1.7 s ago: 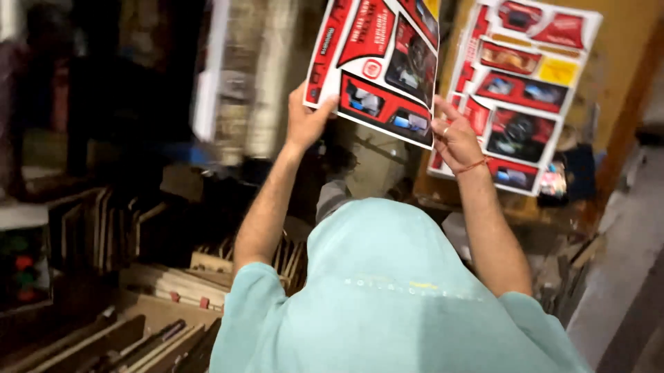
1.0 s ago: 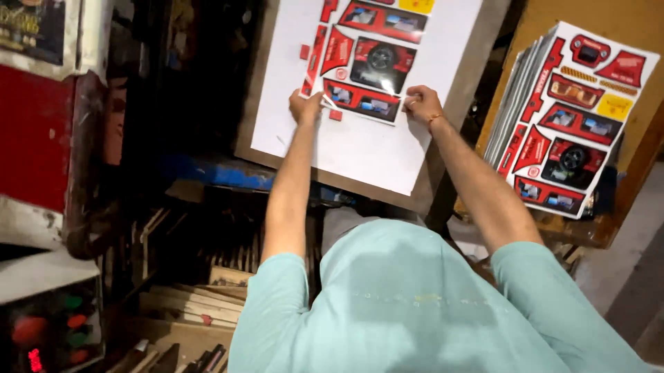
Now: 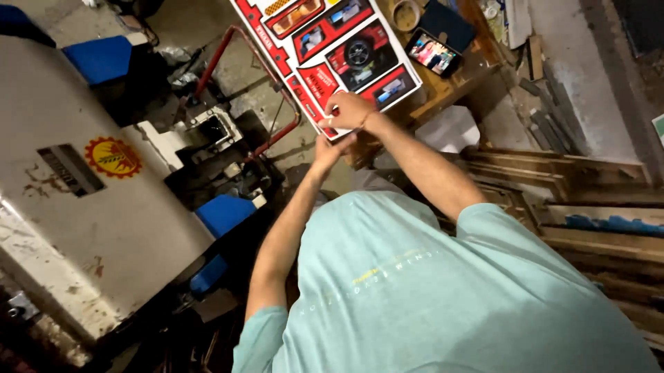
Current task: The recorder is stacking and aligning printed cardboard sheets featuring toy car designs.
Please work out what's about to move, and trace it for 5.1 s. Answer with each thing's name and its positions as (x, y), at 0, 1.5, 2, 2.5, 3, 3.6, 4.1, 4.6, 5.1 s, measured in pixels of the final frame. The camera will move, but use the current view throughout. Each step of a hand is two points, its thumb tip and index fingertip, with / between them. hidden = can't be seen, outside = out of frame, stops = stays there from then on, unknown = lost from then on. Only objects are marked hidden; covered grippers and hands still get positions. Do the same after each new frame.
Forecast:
red toy car printed sheet: (324, 39) (140, 129) hidden hidden hidden hidden hidden hidden hidden
red toy car printed sheet: hidden (342, 23) (342, 23) (329, 35) (285, 70) (116, 143) (105, 156) stops
red toy car printed sheet: hidden hidden hidden hidden (337, 21) (337, 21) (337, 21) (337, 21) (312, 40)
left hand: (352, 137)/(348, 129) (163, 192)/(154, 200) (145, 231)/(137, 231) (356, 126)/(348, 120) (275, 127)/(264, 114) (138, 205)/(135, 209) (152, 208)/(148, 212) (172, 224)/(164, 220) (338, 122)/(332, 117)
right hand: (325, 124)/(333, 113) (203, 140)/(195, 130) (331, 125)/(347, 103) (330, 118)/(338, 105) (347, 104)/(334, 91) (188, 147)/(181, 131) (187, 144)/(180, 137) (333, 136)/(346, 123) (344, 108)/(350, 95)

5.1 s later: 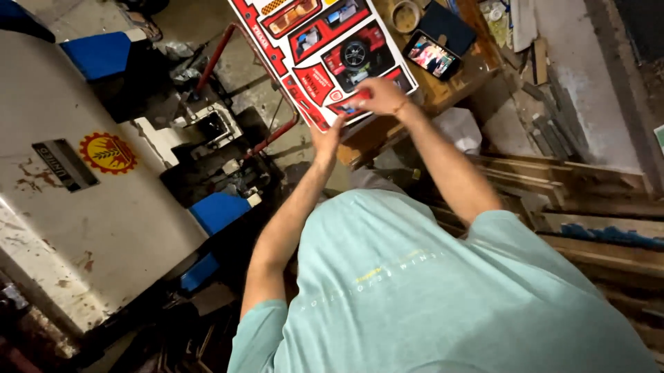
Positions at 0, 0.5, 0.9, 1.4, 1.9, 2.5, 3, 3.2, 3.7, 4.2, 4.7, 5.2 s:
red toy car printed sheet: (322, 36) (241, 90) (126, 136) (157, 121) hidden hidden hidden (34, 240) hidden hidden hidden hidden
red toy car printed sheet: hidden (327, 37) (327, 37) (327, 37) (327, 37) (295, 47) (181, 138) (114, 169) (107, 157) (69, 169) stops
red toy car printed sheet: hidden hidden hidden hidden hidden hidden (305, 55) (305, 55) (305, 55) (305, 55) (305, 55) (274, 63)
left hand: (345, 119)/(339, 114) (229, 161)/(218, 148) (140, 207)/(134, 208) (165, 189)/(161, 194) (129, 236)/(124, 235) (313, 124)/(308, 118) (180, 187)/(165, 178) (136, 224)/(126, 219) (144, 201)/(142, 205) (136, 238)/(126, 238) (299, 169)/(294, 155) (277, 130)/(271, 125)
right hand: (351, 105)/(357, 92) (320, 128)/(321, 118) (193, 154)/(188, 138) (214, 142)/(202, 135) (327, 119)/(330, 114) (336, 108)/(343, 93) (287, 142)/(273, 124) (223, 163)/(210, 140) (205, 145)/(192, 128) (277, 126)/(286, 120) (312, 137)/(315, 134) (350, 100)/(348, 89)

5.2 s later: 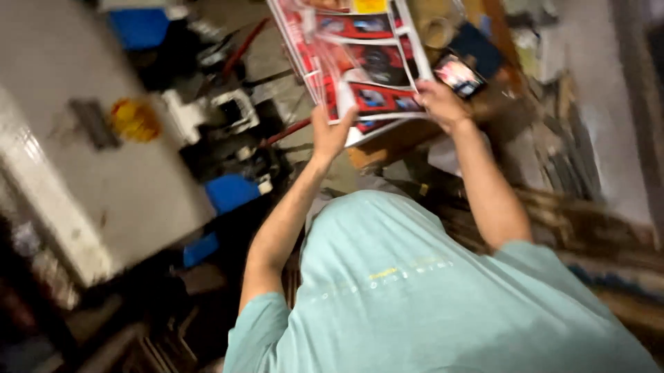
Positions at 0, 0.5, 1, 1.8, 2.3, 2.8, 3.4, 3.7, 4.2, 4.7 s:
red toy car printed sheet: (358, 44) (188, 98) (166, 95) hidden hidden hidden hidden hidden hidden hidden
red toy car printed sheet: hidden (393, 31) (393, 31) (393, 31) (383, 41) (269, 69) (182, 80) (179, 88) hidden hidden
left hand: (350, 106)/(344, 101) (173, 168)/(164, 159) (171, 159)/(166, 164) (238, 161)/(232, 155) (378, 118)/(371, 109) (236, 144)/(226, 135) (185, 145)/(179, 148) (189, 154)/(186, 155) (203, 166)/(195, 160) (390, 135)/(383, 125)
right hand: (414, 97)/(412, 87) (271, 126)/(262, 100) (237, 113)/(229, 98) (379, 127)/(385, 124) (410, 111)/(417, 102) (333, 119)/(321, 103) (255, 105)/(248, 88) (257, 116)/(251, 104) (370, 133)/(387, 120) (377, 125)/(385, 114)

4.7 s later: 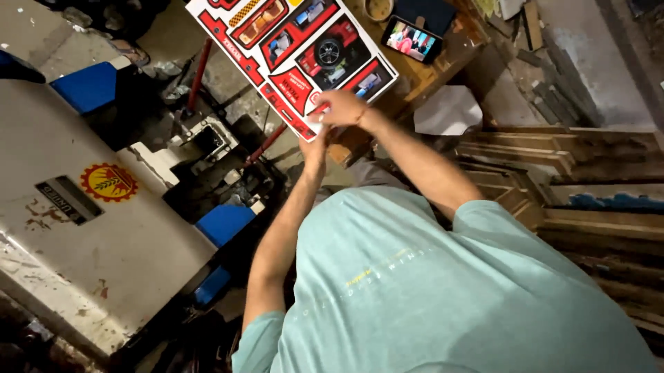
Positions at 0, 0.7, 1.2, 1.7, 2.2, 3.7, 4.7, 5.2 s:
red toy car printed sheet: (293, 39) (152, 148) (142, 147) (116, 171) hidden hidden hidden hidden
red toy car printed sheet: hidden (297, 44) (297, 44) (297, 44) (297, 44) (135, 161) hidden hidden
red toy car printed sheet: hidden hidden hidden hidden hidden (311, 39) (311, 39) (285, 59)
left hand: (330, 125)/(323, 117) (169, 224)/(156, 221) (173, 202)/(172, 206) (169, 251)/(164, 255) (273, 171)/(266, 165) (176, 206)/(174, 209) (280, 180)/(273, 175) (312, 136)/(303, 131)
right hand: (311, 122)/(318, 107) (256, 151)/(242, 129) (214, 143)/(201, 129) (232, 140)/(228, 132) (325, 130)/(330, 123) (215, 152)/(202, 142) (316, 142)/(325, 128) (320, 122)/(330, 98)

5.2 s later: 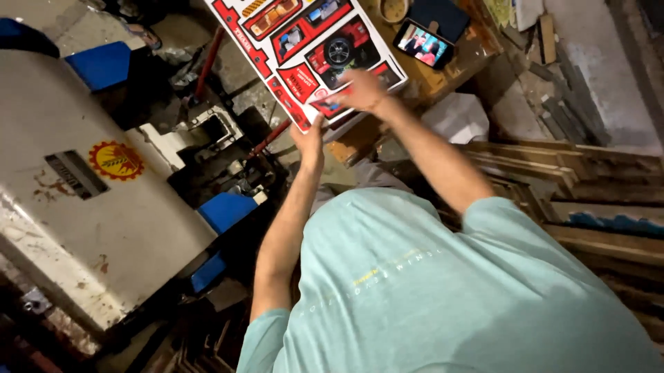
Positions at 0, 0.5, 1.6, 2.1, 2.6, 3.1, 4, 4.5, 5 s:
red toy car printed sheet: (306, 33) (174, 137) (61, 203) (61, 203) (61, 203) (61, 203) hidden hidden hidden
red toy car printed sheet: hidden (326, 43) (326, 43) (333, 42) (309, 51) (110, 161) (39, 208) stops
red toy car printed sheet: hidden hidden hidden hidden (365, 29) (365, 29) (365, 29) (365, 29) (307, 44)
left hand: (321, 114)/(312, 109) (181, 192)/(171, 185) (140, 254)/(132, 252) (345, 151)/(340, 135) (306, 113)/(296, 100) (154, 205)/(146, 202) (153, 229)/(147, 226) (318, 151)/(312, 135) (305, 107)/(296, 101)
right hand: (330, 102)/(342, 82) (280, 133)/(267, 109) (327, 121)/(343, 107) (324, 128)/(337, 120) (380, 88)/(374, 74) (223, 150)/(212, 130) (303, 126)/(323, 115) (314, 113)/(326, 104) (377, 85)/(382, 69)

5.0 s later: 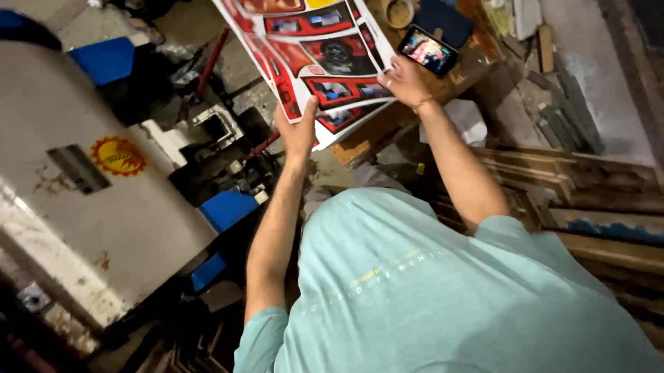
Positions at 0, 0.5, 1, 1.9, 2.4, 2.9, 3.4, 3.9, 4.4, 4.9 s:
red toy car printed sheet: (311, 39) (166, 125) (153, 119) hidden hidden (29, 252) hidden hidden hidden hidden
red toy car printed sheet: (348, 116) (348, 116) (348, 116) (348, 116) (295, 41) (141, 155) (120, 145) (92, 156) stops
red toy car printed sheet: hidden hidden hidden hidden (320, 29) (320, 29) (320, 29) (320, 29) (320, 29) (304, 40)
left hand: (312, 98)/(303, 93) (164, 201)/(157, 198) (170, 183)/(169, 188) (271, 153)/(265, 145) (313, 99)/(296, 94) (163, 208)/(154, 202) (146, 197)/(143, 203) (143, 230)/(137, 234) (266, 161)/(260, 153) (310, 91)/(293, 82)
right hand: (379, 78)/(383, 63) (246, 141)/(235, 114) (224, 128)/(214, 113) (327, 116)/(335, 111) (370, 73)/(376, 54) (251, 141)/(236, 115) (203, 136)/(192, 122) (239, 122)/(244, 111) (316, 121)/(326, 113) (370, 80)/(376, 65)

